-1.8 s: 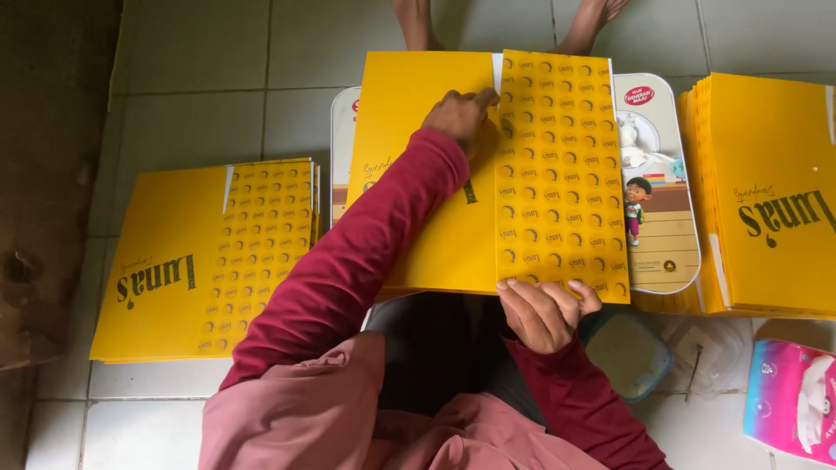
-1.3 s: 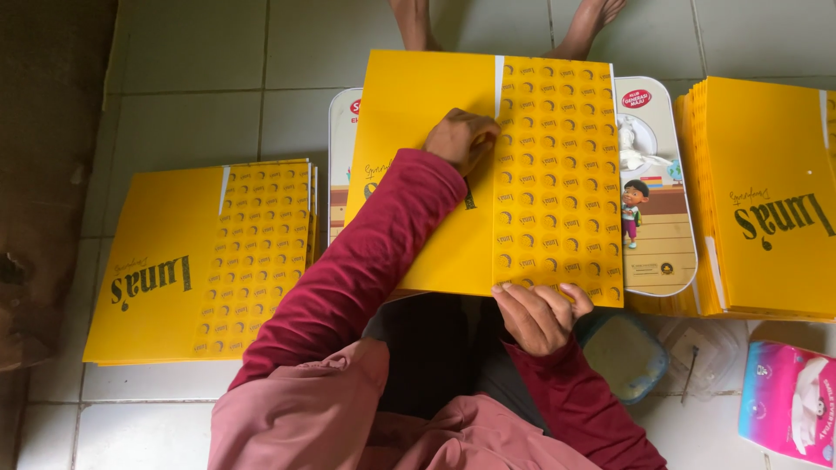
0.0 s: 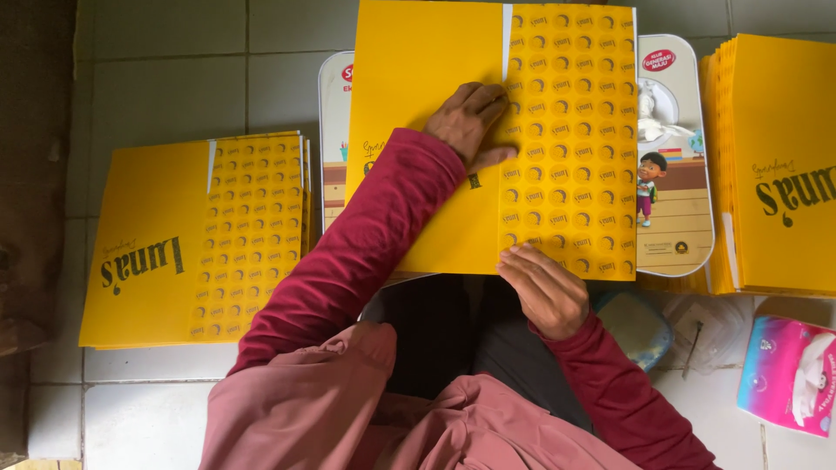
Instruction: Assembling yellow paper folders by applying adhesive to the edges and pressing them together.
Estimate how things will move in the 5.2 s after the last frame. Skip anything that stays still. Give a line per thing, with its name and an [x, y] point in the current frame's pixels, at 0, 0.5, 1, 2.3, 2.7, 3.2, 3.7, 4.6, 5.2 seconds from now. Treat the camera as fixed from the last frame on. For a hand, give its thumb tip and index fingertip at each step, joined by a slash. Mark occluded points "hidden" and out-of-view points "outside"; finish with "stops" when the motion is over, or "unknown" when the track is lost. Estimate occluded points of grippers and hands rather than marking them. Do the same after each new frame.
crumpled white tissue: [664, 133] [664, 133] [664, 133] [519, 226] [496, 199] [497, 233] [501, 254] [505, 214] [507, 191]
left hand: [517, 152]/[501, 100] [515, 186]/[504, 95] [512, 187]/[501, 95] [512, 182]/[506, 98] [513, 182]/[504, 99] [515, 181]/[504, 102] [514, 181]/[504, 104] [514, 180]/[508, 97] [503, 131]/[509, 96]
right hand: [505, 266]/[501, 265] [497, 271]/[496, 264] [495, 273]/[500, 274] [544, 226]/[544, 227] [507, 207]/[494, 204] [512, 250]/[497, 242] [507, 272]/[501, 264] [520, 232]/[507, 223] [520, 213]/[507, 198]

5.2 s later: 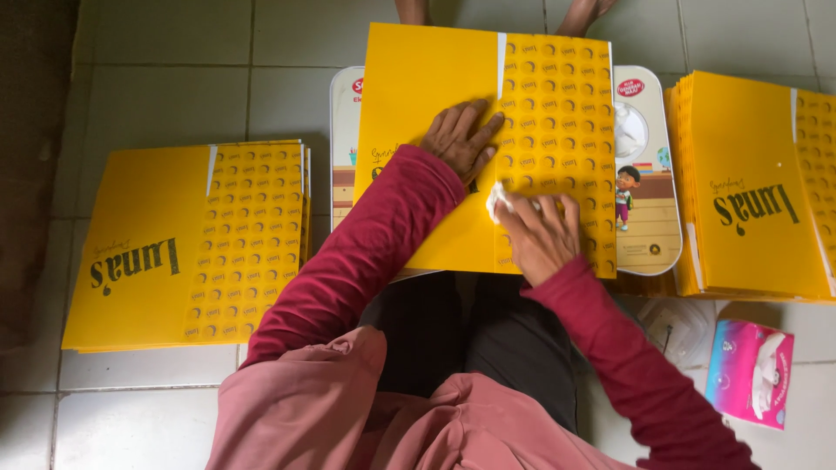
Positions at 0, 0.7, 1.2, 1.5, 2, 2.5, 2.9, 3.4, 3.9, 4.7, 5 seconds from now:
crumpled white tissue: [499, 201] [500, 130] [506, 101] [495, 227] [493, 200] [500, 141] [504, 101] [493, 263] [493, 210] [501, 136] [503, 106]
left hand: [493, 147]/[499, 115] [490, 144]/[496, 113] [491, 141]/[496, 101] [477, 139]/[496, 115] [485, 145]/[497, 115] [487, 146]/[496, 112] [479, 143]/[488, 100] [477, 146]/[496, 118] [483, 149]/[494, 116] [478, 139]/[497, 109] [474, 136]/[494, 102]
right hand: [512, 220]/[499, 207] [516, 148]/[505, 143] [513, 140]/[505, 123] [511, 247]/[498, 236] [511, 217]/[496, 204] [515, 162]/[501, 147] [524, 143]/[500, 117] [515, 286]/[495, 271] [509, 230]/[495, 216] [515, 156]/[504, 146] [514, 134]/[503, 122]

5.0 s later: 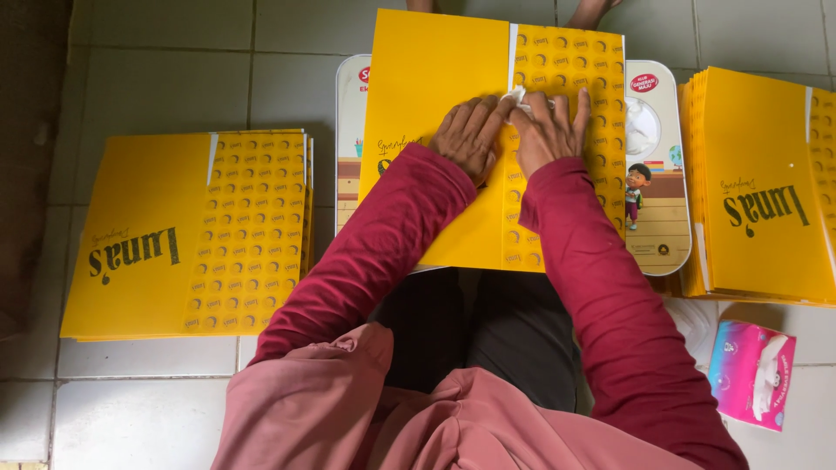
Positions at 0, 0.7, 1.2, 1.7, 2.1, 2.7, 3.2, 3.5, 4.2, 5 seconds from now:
crumpled white tissue: [517, 99] [503, 220] [507, 158] [514, 99] [507, 144] [494, 219] [507, 150] [513, 103] [501, 250] [506, 154]
right hand: [528, 129]/[517, 116] [525, 241]/[505, 229] [522, 176]/[508, 172] [525, 126]/[512, 117] [523, 181]/[504, 159] [515, 235]/[498, 226] [525, 174]/[508, 165] [526, 135]/[511, 122] [526, 273]/[503, 259] [525, 178]/[507, 168]

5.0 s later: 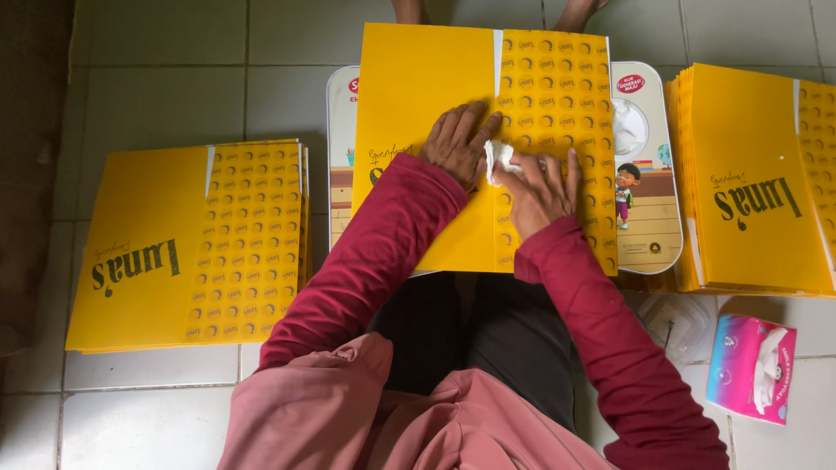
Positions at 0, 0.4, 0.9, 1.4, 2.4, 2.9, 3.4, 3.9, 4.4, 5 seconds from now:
crumpled white tissue: [499, 161] [505, 107] [495, 221] [492, 200] [505, 89] [492, 254] [496, 173] [503, 92] [498, 168] [501, 201]
left hand: [480, 141]/[498, 114] [474, 136]/[493, 106] [475, 143]/[492, 112] [477, 143]/[496, 112] [472, 137]/[490, 93] [474, 141]/[493, 109] [477, 139]/[495, 107] [470, 135]/[489, 97] [473, 141]/[492, 108] [477, 141]/[495, 110]
right hand: [519, 184]/[501, 174] [520, 135]/[504, 125] [519, 249]/[495, 228] [511, 220]/[496, 208] [511, 126]/[501, 111] [514, 279]/[494, 261] [517, 198]/[492, 184] [515, 127]/[500, 111] [519, 207]/[496, 179] [526, 221]/[496, 209]

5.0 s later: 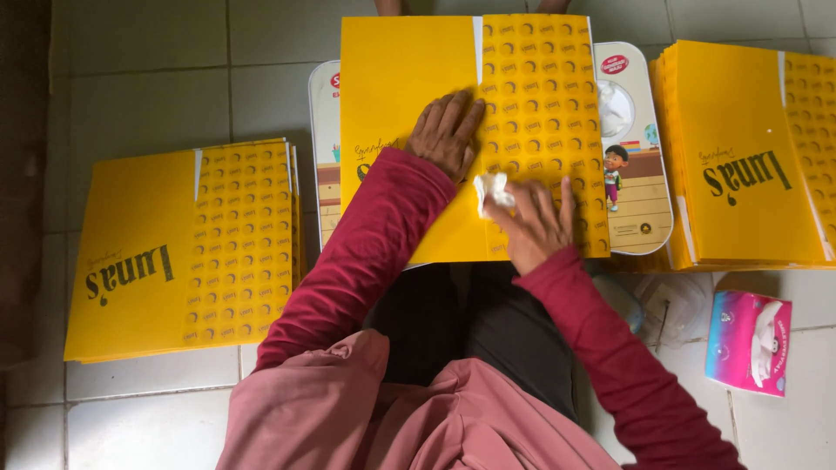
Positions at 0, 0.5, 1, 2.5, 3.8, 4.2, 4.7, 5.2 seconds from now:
yellow Luna's paper folder: [470, 138] [470, 138] [470, 138] [216, 227] [213, 232] [213, 230] [171, 247] outside
crumpled white tissue: [492, 192] [496, 87] [623, 109] hidden hidden hidden hidden hidden
bunch of yellow Luna's folders: [186, 252] [186, 252] [186, 252] [186, 252] [190, 254] [194, 250] [142, 275] outside
left hand: [465, 133]/[481, 99] [464, 128]/[475, 90] [469, 137]/[476, 109] [135, 301]/[107, 293] [257, 297]/[248, 301] [248, 292]/[248, 299] [208, 286]/[192, 301] outside
right hand: [519, 211]/[487, 200] [513, 132]/[490, 102] [612, 111]/[625, 108] [299, 292]/[297, 256] [303, 254]/[319, 225] [306, 251]/[318, 224] [271, 280]/[273, 232] [47, 184]/outside

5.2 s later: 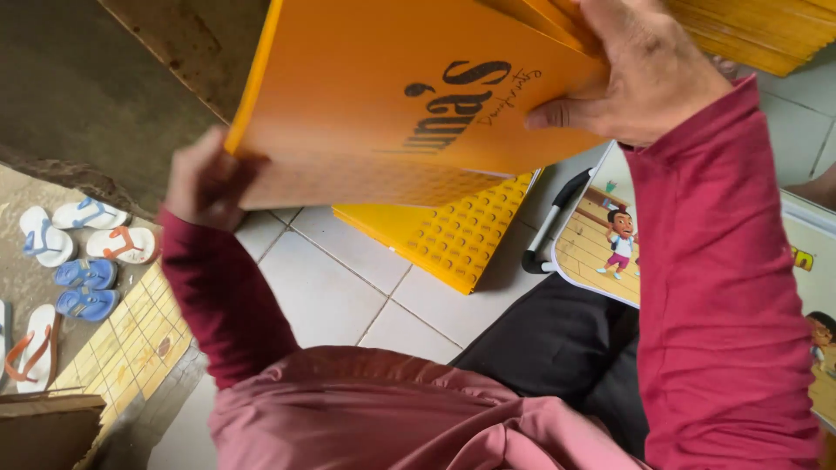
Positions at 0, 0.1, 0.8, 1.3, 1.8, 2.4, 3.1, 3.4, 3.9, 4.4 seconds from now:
yellow Luna's paper folder: [411, 91] [399, 64] [439, 199] [436, 203] [438, 205] [449, 187] stops
bunch of yellow Luna's folders: [411, 91] [400, 63] [439, 202] [436, 205] [438, 207] [448, 190] stops
yellow Luna's paper folder: hidden hidden hidden hidden hidden outside outside outside outside [778, 283]
left hand: [261, 166]/[258, 137] [229, 90]/[207, 43] [385, 168]/[373, 155] [382, 166]/[364, 160] [386, 173]/[374, 164] [456, 135]/[440, 110] outside outside [813, 347]/outside [619, 343]/[635, 333]
right hand: [539, 106]/[547, 12] [532, 92]/[548, 30] [474, 222]/[515, 227] [476, 227]/[517, 220] [482, 225]/[520, 221] [511, 308]/[527, 267] outside outside outside [728, 416]/[753, 393]

